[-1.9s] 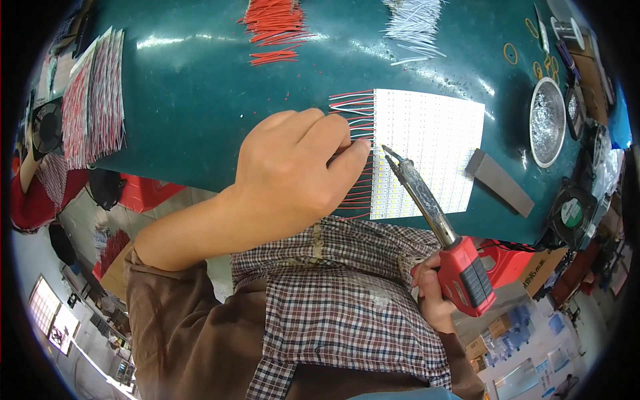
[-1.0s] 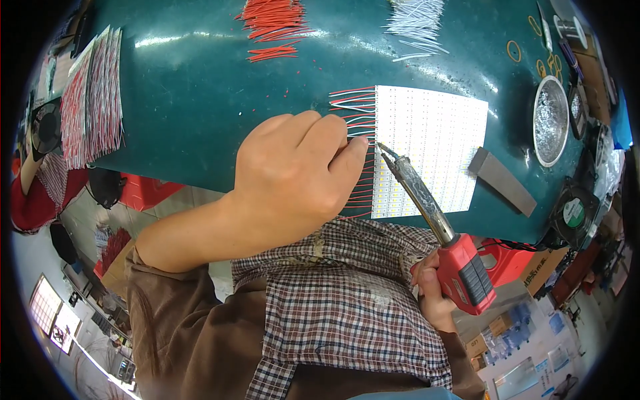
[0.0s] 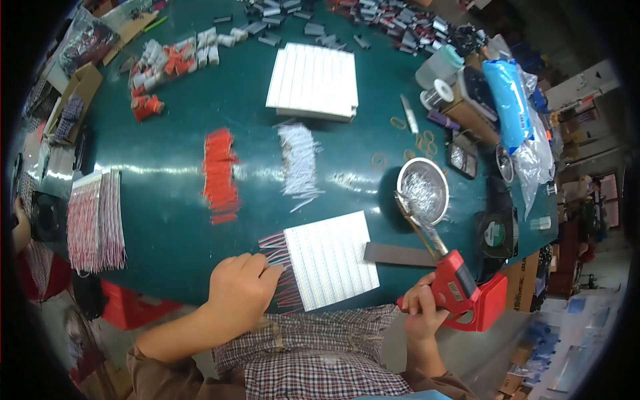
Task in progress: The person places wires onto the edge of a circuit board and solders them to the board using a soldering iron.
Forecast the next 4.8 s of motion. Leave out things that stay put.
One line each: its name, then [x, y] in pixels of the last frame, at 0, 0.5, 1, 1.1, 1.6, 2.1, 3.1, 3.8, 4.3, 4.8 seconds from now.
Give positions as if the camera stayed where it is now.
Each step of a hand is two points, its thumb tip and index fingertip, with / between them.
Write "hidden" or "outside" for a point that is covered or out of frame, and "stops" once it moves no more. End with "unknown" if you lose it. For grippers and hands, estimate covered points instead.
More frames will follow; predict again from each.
red soldering gun: [449, 266] [464, 243] [410, 238] [399, 237] [386, 238] [388, 242] [402, 232] [395, 234] [399, 232] [393, 234]
left hand: [274, 275]/[278, 271] [268, 247]/[266, 241] [336, 261]/[336, 258] [336, 266]/[335, 262] [330, 269]/[328, 266] [330, 269]/[332, 266] [331, 265]/[335, 270] [332, 274]/[338, 277] stops
right hand: [423, 285]/[425, 276] [443, 260]/[443, 254] [354, 276]/[384, 245] [344, 275]/[372, 242] [337, 271]/[356, 253] [337, 271]/[355, 258] [353, 269]/[375, 241] [338, 275]/[365, 243] [344, 271]/[368, 242] [344, 270]/[365, 243]

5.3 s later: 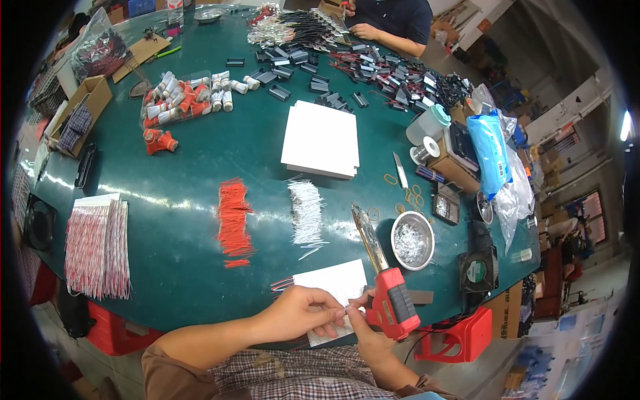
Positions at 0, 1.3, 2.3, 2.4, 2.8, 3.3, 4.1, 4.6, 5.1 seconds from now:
red soldering gun: [389, 281] [386, 293] [422, 287] [429, 289] [414, 327] [394, 346] [412, 322] [439, 275] [439, 270]
short white wire: [346, 310] [347, 310] [338, 290] [334, 282] [299, 305] [297, 306] [296, 312] [279, 290] hidden
left hand: [337, 311]/[341, 315] [339, 316]/[342, 317] [328, 294]/[332, 289] [322, 287]/[328, 281] [288, 315]/[298, 309] [289, 316]/[299, 309] [286, 318]/[290, 312] [274, 298]/[274, 293] [273, 288]/[272, 282]
right hand: [345, 314]/[365, 290] [343, 315]/[354, 310] [375, 314]/[392, 293] [386, 316]/[400, 294] [384, 353]/[392, 333] [372, 372]/[373, 356] [392, 343]/[394, 335] [429, 291]/[422, 287] [432, 282]/[425, 278]

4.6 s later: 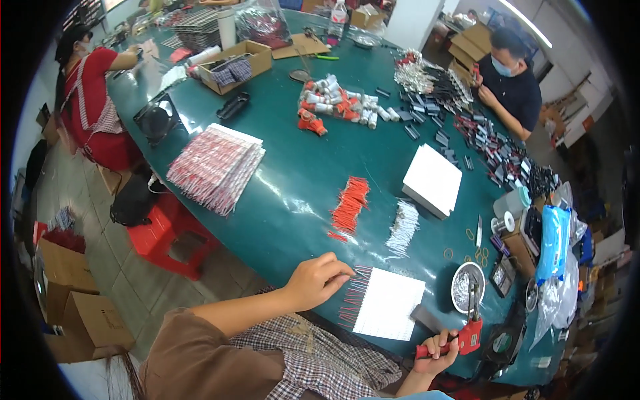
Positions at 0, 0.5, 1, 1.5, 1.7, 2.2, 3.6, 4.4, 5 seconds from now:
left hand: [345, 279]/[348, 275] [348, 271]/[348, 267] [350, 264]/[355, 255] [349, 257]/[349, 251] [349, 254]/[347, 248] [346, 254]/[348, 251] [345, 266]/[340, 263] [348, 286]/[352, 280] [347, 283]/[352, 276]
right hand: [457, 339]/[453, 333] [462, 334]/[458, 328] [468, 323]/[463, 318] [462, 329]/[460, 323] [462, 330]/[460, 324] [463, 328]/[460, 322] [458, 336]/[456, 330] [463, 341]/[460, 335] [462, 342]/[459, 335]

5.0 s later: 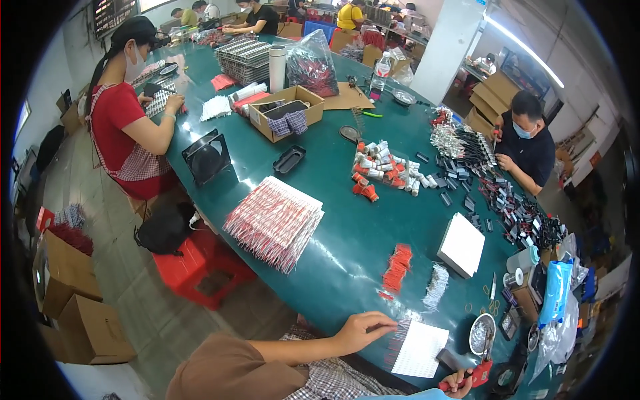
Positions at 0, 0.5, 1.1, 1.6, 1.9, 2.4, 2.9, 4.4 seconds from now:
red soldering gun: [482, 368] [480, 364] [465, 367] [450, 378] [444, 378] [451, 377] [449, 377] [453, 373]
short white wire: hidden hidden [411, 374] [406, 388] [401, 390] [404, 392] [405, 392] [409, 388]
left hand: [390, 330]/[394, 324] [383, 319]/[386, 318] [407, 376]/[405, 365] [404, 391]/[404, 380] [400, 392]/[401, 382] [400, 394]/[400, 388] [401, 395]/[400, 390] [406, 393]/[401, 387]
right hand: [471, 376]/[469, 370] [470, 373]/[468, 367] [431, 383]/[448, 370] [405, 390]/[432, 379] [399, 391]/[427, 379] [406, 389]/[433, 379] [405, 390]/[432, 380] [409, 387]/[435, 376]

